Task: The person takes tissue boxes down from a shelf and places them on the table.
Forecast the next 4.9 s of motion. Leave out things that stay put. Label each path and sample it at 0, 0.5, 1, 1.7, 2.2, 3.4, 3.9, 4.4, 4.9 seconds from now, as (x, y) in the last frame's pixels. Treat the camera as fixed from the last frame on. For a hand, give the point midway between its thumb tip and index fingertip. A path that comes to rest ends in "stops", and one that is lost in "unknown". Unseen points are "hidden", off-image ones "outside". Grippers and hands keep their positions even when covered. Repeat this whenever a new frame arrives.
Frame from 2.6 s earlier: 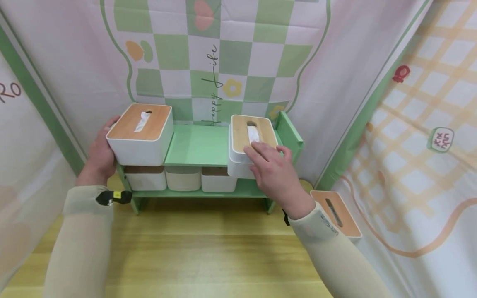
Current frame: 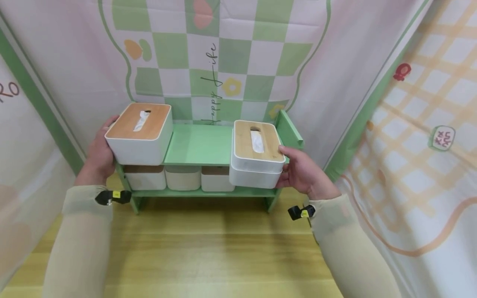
white tissue box with pale bamboo lid: (257, 152) (260, 155) (266, 170) (281, 195) (283, 211) (281, 248) (282, 249) (285, 249) (287, 250)
right hand: (285, 149) (287, 150) (295, 165) (313, 189) (315, 208) (309, 240) (309, 243) (313, 246) (309, 244)

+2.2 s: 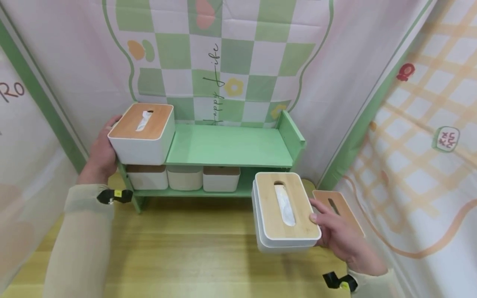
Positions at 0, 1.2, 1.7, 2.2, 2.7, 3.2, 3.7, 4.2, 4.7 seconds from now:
white tissue box with pale bamboo lid: (285, 212) (283, 248) (283, 249) (287, 250) (289, 251) (289, 250) (288, 251) (290, 247) (298, 240)
right hand: (317, 208) (311, 241) (311, 243) (315, 247) (310, 245) (287, 267) (287, 271) (289, 267) (297, 255)

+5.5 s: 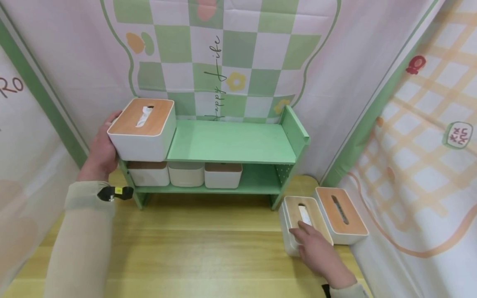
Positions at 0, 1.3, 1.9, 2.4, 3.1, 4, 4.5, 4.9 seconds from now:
white tissue box with pale bamboo lid: (306, 225) (304, 215) (304, 215) (303, 214) (304, 208) stops
right hand: (305, 237) (304, 226) (304, 226) (302, 226) (286, 218) (227, 172) (200, 156) (174, 145)

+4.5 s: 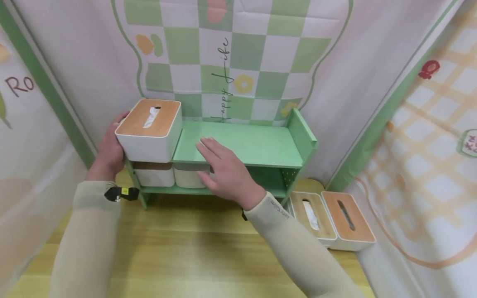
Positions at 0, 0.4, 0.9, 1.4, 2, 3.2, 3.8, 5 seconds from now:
white tissue box with orange wooden lid and tissue showing: (151, 129) (151, 129) (150, 129) (153, 130) (160, 132) (198, 132) (221, 133) (252, 137)
right hand: (207, 158) (181, 147) (159, 139) (160, 136) (163, 139) (202, 140) (226, 140) (256, 148)

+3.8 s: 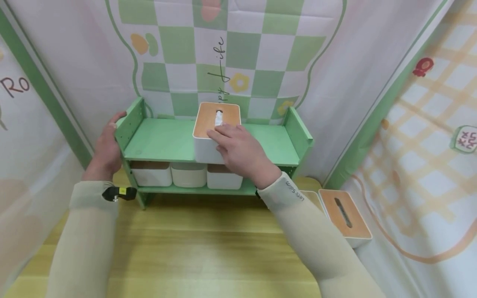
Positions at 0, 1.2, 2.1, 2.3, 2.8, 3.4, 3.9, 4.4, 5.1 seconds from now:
white tissue box with orange wooden lid and tissue showing: (218, 132) (248, 136) (254, 141) (256, 142) (256, 142) (258, 146) (257, 147) (259, 151) (273, 174)
right hand: (223, 139) (252, 146) (267, 151) (291, 146) (291, 150) (286, 150) (283, 150) (286, 154) (302, 179)

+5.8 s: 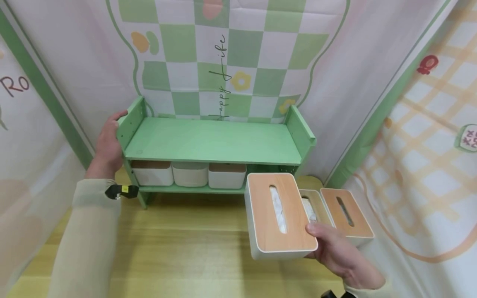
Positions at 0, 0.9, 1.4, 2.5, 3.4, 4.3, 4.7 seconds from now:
white tissue box with orange wooden lid and tissue showing: (279, 216) (262, 241) (261, 235) (264, 231) (267, 222) stops
right hand: (310, 225) (287, 250) (287, 247) (279, 248) (282, 235) (282, 240) (282, 241)

